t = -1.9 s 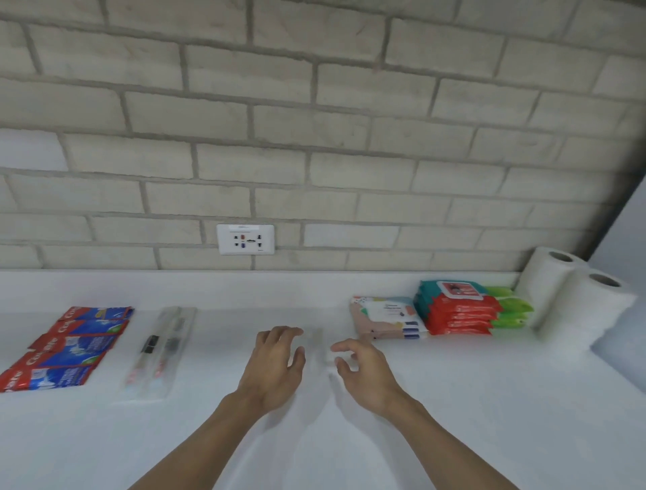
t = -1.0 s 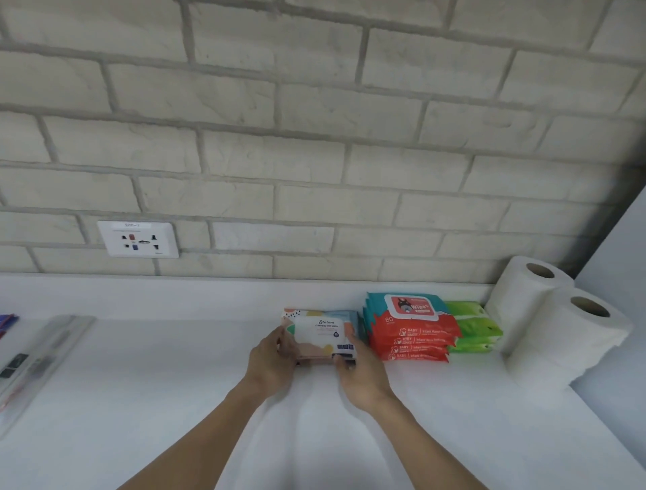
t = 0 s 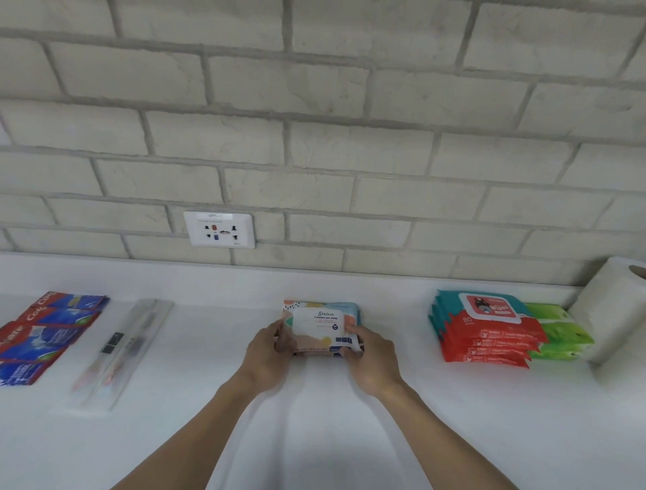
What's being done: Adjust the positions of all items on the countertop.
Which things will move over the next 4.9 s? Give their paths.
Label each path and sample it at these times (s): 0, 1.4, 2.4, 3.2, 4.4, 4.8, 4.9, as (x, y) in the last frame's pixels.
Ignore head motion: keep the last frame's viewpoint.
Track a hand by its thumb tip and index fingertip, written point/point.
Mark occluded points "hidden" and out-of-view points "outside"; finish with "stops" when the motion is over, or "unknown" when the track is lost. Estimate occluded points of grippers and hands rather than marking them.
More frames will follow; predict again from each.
stack of pastel wipes packs: (321, 328) (232, 322) (222, 323) stops
stack of red and teal wipes packs: (489, 327) (489, 327) (489, 327) (489, 327) (481, 327) (470, 326) (466, 327)
left hand: (287, 336)/(292, 323) (188, 339)/(200, 322) (278, 343)/(272, 319) (469, 342)/(443, 322) (468, 317)/(460, 311) (455, 316)/(448, 311) (449, 317)/(444, 312)
right hand: (342, 349)/(343, 325) (245, 343)/(248, 321) (345, 364)/(346, 353) (545, 354)/(551, 344) (515, 331)/(513, 316) (501, 332)/(498, 319) (495, 331)/(489, 319)

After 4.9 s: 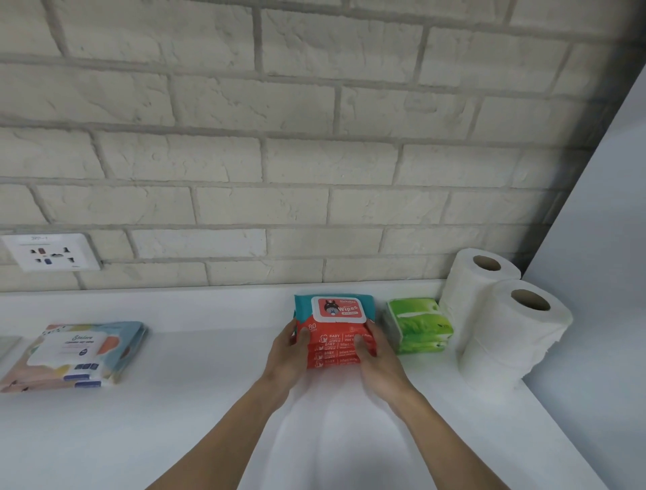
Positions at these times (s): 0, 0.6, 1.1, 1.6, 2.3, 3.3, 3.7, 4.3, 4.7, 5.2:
stack of red and teal wipes packs: (336, 329) (293, 331) (251, 334) (215, 335) (209, 337) stops
stack of green tissue packs: (418, 324) (418, 324) (418, 324) (418, 324) (418, 324) (418, 324) (418, 324) (417, 324) (397, 326) (343, 329)
left hand: (308, 322)/(311, 317) (260, 327)/(265, 320) (207, 330)/(213, 324) (169, 331)/(175, 325) (136, 320)/(138, 303) (322, 366)/(326, 344) (397, 345)/(385, 322) (402, 335)/(394, 312) (378, 333)/(369, 313) (321, 338)/(316, 317)
right hand: (354, 332)/(353, 320) (309, 334)/(316, 318) (254, 337)/(268, 320) (218, 341)/(236, 321) (235, 350)/(242, 324) (402, 385)/(402, 368) (428, 359)/(450, 336) (427, 347)/(446, 327) (414, 344)/(418, 324) (367, 337)/(364, 328)

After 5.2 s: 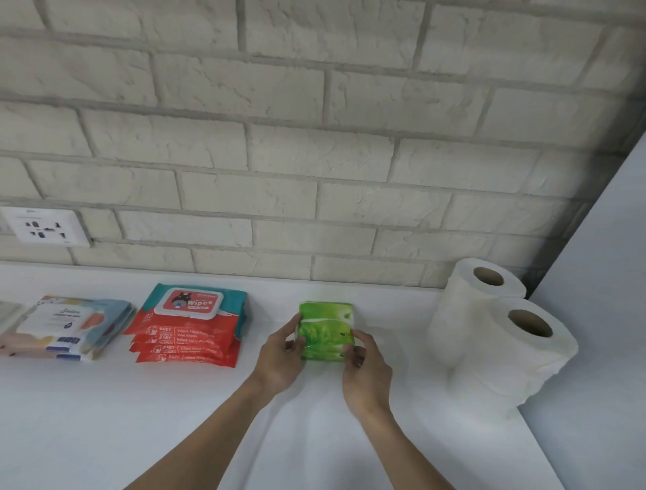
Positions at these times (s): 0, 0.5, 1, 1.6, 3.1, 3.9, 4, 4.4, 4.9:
stack of green tissue packs: (326, 330) (305, 329) stops
bunch of white toilet paper rolls: (498, 334) (498, 334) (498, 334) (498, 334) (490, 337) (448, 333) (438, 333) (417, 332) (411, 331)
left hand: (301, 338)/(300, 315) (281, 339)/(280, 315) (283, 326)/(279, 303) (419, 357)/(405, 322) (466, 308)/(455, 300) (417, 308)/(410, 301) (408, 308)/(404, 303) (385, 309)/(385, 307) (375, 308)/(378, 307)
right hand: (349, 343)/(348, 332) (326, 341)/(327, 331) (356, 348)/(354, 333) (493, 402)/(487, 382) (537, 319)/(506, 317) (485, 313)/(456, 315) (478, 313)/(448, 315) (455, 312)/(423, 312) (448, 314)/(415, 313)

